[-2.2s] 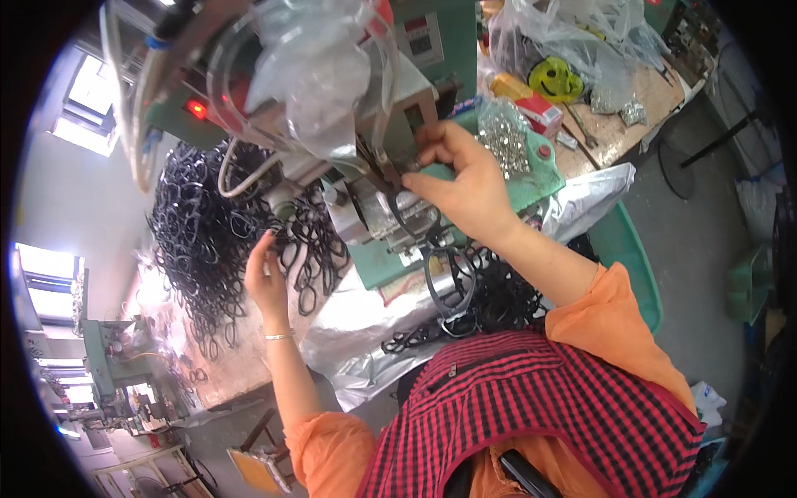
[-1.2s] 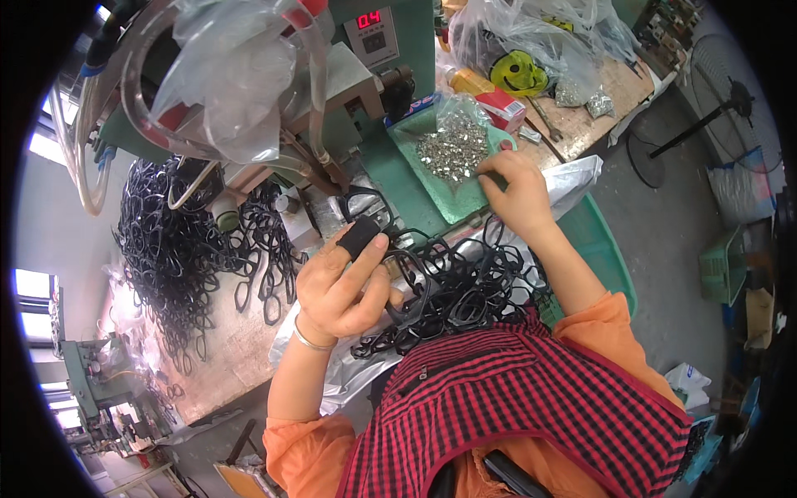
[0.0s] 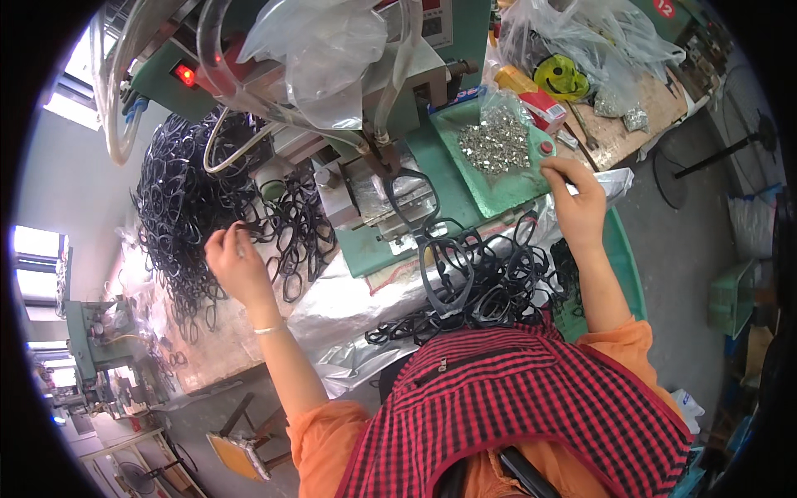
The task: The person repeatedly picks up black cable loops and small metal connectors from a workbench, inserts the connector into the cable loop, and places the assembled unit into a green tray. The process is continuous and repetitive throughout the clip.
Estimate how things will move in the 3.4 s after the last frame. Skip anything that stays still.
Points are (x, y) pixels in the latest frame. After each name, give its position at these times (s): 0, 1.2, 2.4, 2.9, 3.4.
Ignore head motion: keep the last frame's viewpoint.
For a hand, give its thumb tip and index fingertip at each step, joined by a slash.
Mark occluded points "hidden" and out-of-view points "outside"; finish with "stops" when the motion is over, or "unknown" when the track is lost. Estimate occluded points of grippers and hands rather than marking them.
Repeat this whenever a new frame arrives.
black eyeglass frame: (243, 228) (235, 192) (424, 234) (429, 240) (429, 240)
small black block: hidden (269, 188) (397, 218) hidden hidden
left hand: (240, 230)/(235, 225) (226, 204)/(208, 193) (423, 251)/(423, 247) (231, 232)/(224, 221) (241, 211)/(236, 210)
right hand: (546, 174)/(544, 165) (388, 175)/(391, 132) (507, 180)/(510, 174) (511, 161)/(512, 150) (543, 177)/(542, 169)

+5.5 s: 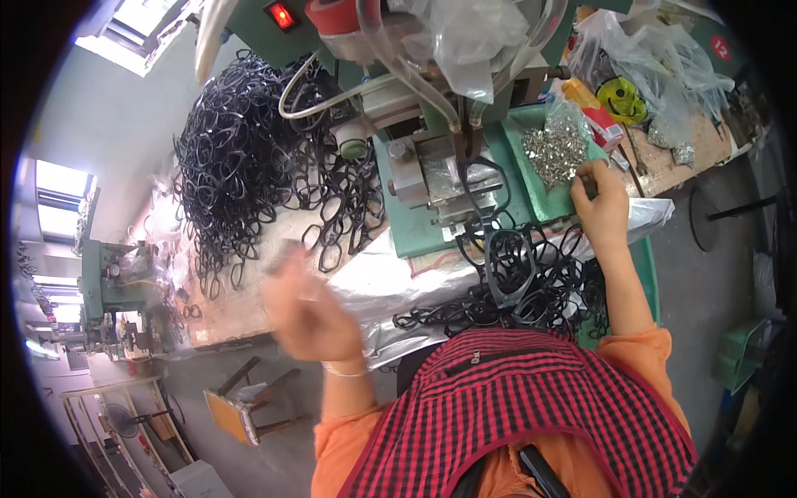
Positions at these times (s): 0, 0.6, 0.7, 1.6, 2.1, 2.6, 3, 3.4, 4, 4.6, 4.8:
black eyeglass frame: hidden hidden (282, 203) (303, 148) (345, 204) (285, 148) (413, 224) (302, 136) (300, 133) (314, 129) (406, 237)
small black block: (281, 256) hidden hidden (359, 156) (380, 218) (341, 157) (436, 282) (352, 166) (364, 170) (357, 161) (437, 307)
left hand: (323, 270)/(311, 255) (289, 204)/(280, 209) (283, 216)/(278, 216) (325, 149)/(292, 130) (350, 211)/(331, 195) (302, 146)/(270, 134) (414, 243)/(416, 213) (299, 142)/(291, 121) (322, 143)/(308, 122) (313, 131)/(305, 114) (402, 243)/(413, 213)
right hand: (575, 179)/(578, 174) (588, 197)/(592, 182) (580, 194)/(581, 181) (454, 163)/(474, 121) (458, 161)/(471, 128) (458, 162)/(462, 113) (466, 168)/(465, 121) (454, 164)/(456, 155) (459, 160)/(445, 157) (451, 158)/(434, 148) (500, 176)/(474, 140)

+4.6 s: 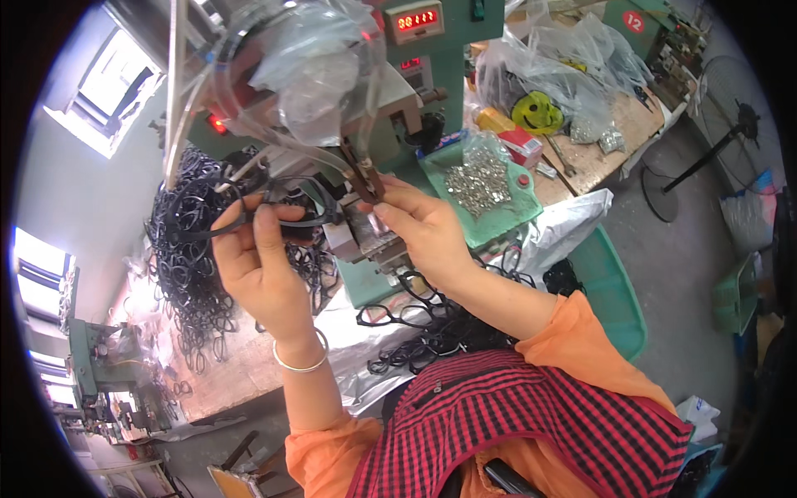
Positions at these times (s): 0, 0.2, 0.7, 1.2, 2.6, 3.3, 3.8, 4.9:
black eyeglass frame: (259, 208) (336, 281) (415, 265) (423, 275) (417, 271) hidden hidden hidden
black eyeglass frame: hidden hidden hidden hidden (290, 282) (270, 225) (232, 240) (415, 265)
small black block: (296, 228) (378, 335) (422, 321) (418, 334) (304, 284) (294, 224) (271, 233) (315, 300)
left hand: (259, 209)/(252, 196) (339, 287)/(345, 263) (395, 248)/(422, 257) (397, 300)/(415, 298) (285, 283)/(284, 283) (265, 236)/(256, 226) (234, 247)/(226, 234) (351, 302)/(349, 291)
right hand: (377, 211)/(362, 205) (423, 217)/(395, 192) (508, 201)/(502, 192) (490, 185)/(492, 178) (397, 206)/(401, 173) (392, 217)/(394, 169) (378, 223)/(381, 209) (500, 198)/(498, 190)

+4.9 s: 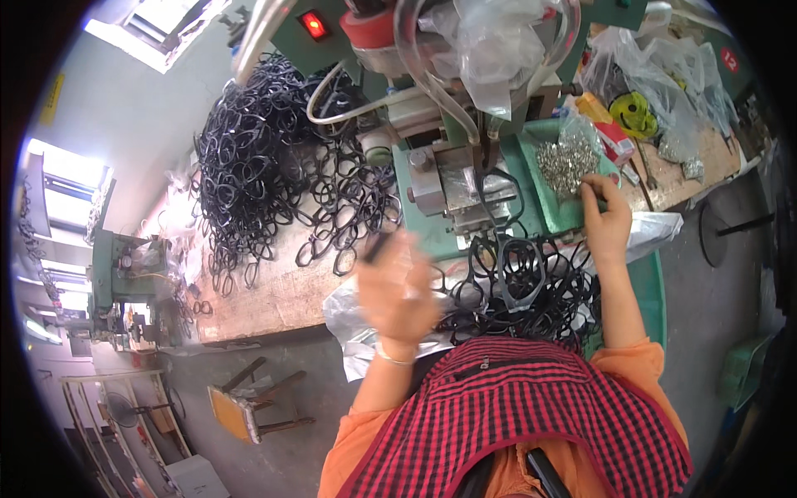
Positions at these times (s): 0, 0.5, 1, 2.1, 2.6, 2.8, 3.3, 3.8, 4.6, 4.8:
black eyeglass frame: hidden hidden (332, 213) (515, 231) (512, 237) (512, 237) (512, 237) (512, 237) hidden hidden
black eyeglass frame: hidden hidden hidden hidden hidden hidden hidden (338, 186) (369, 174) (509, 238)
small black block: (376, 247) hidden hidden (484, 209) hidden hidden hidden hidden (414, 175) (483, 211)
left hand: (415, 257)/(418, 245) (336, 180)/(330, 176) (328, 226)/(326, 219) (490, 246)/(505, 239) (459, 250)/(447, 228) (503, 326)/(505, 299) (345, 197)/(336, 200) (341, 190)/(347, 198) (363, 177)/(351, 168) (492, 242)/(499, 246)
right hand: (584, 187)/(585, 178) (569, 181)/(569, 173) (559, 201)/(559, 190) (593, 184)/(591, 163) (573, 194)/(575, 188) (579, 192)/(583, 189) (587, 193)/(587, 185) (506, 154)/(515, 124) (494, 191)/(499, 124) (579, 158)/(584, 124)

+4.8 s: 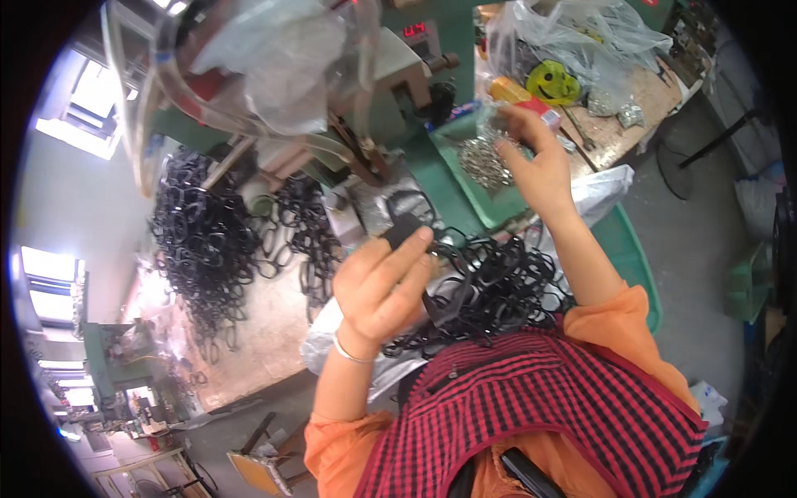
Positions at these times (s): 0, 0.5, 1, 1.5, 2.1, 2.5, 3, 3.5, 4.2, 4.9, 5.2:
black eyeglass frame: hidden hidden hidden (238, 253) (290, 255) (267, 236) (431, 249) (425, 266) (425, 266) (425, 266) hidden
small black block: (402, 232) (405, 234) hidden hidden hidden (299, 226) (404, 229) hidden hidden hidden (253, 266)
left hand: (422, 257)/(424, 261) (426, 266)/(430, 256) (252, 274)/(245, 266) (242, 261)/(239, 263) (287, 264)/(288, 262) (258, 249)/(251, 237) (427, 252)/(425, 255) (311, 339)/(294, 334) (409, 354)/(420, 357) (294, 247)/(288, 235) (238, 259)/(243, 256)
right hand: (500, 147)/(496, 112) (511, 178)/(518, 178) (504, 169)/(504, 160) (561, 190)/(560, 182) (410, 187)/(411, 145) (400, 206)/(397, 152) (518, 181)/(518, 171) (515, 180)/(517, 176) (510, 160)/(516, 147) (405, 185)/(403, 146) (391, 195)/(393, 149)

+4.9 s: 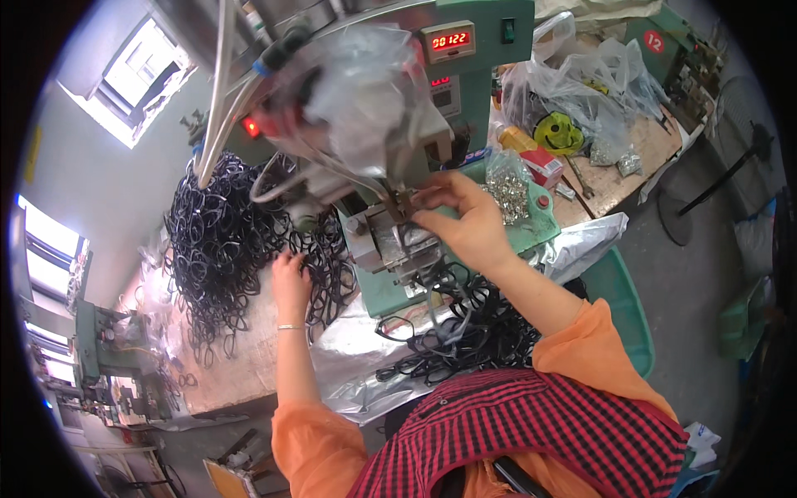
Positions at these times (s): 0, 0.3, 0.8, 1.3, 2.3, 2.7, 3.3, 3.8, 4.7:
black eyeglass frame: hidden (246, 268) (278, 213) (352, 296) (446, 272) (438, 279) (438, 279) (438, 279) hidden
black eyeglass frame: hidden hidden hidden hidden hidden hidden (218, 343) (283, 288) (435, 281)
small black block: hidden (265, 279) (309, 223) (356, 239) (423, 262) (378, 281) (336, 298) (308, 310) (431, 337)
left hand: (304, 269)/(300, 257) (251, 270)/(256, 269) (274, 218)/(268, 209) (366, 282)/(353, 276) (443, 306)/(441, 292) (266, 273)/(267, 267) (226, 348)/(217, 335) (286, 290)/(286, 279) (416, 264)/(454, 272)
right hand: (418, 220)/(419, 185) (406, 228)/(411, 187) (409, 224)/(412, 193) (444, 232)/(427, 186) (512, 204)/(514, 199) (503, 210)/(502, 201) (554, 240)/(553, 231) (425, 221)/(431, 179) (522, 209)/(521, 189)

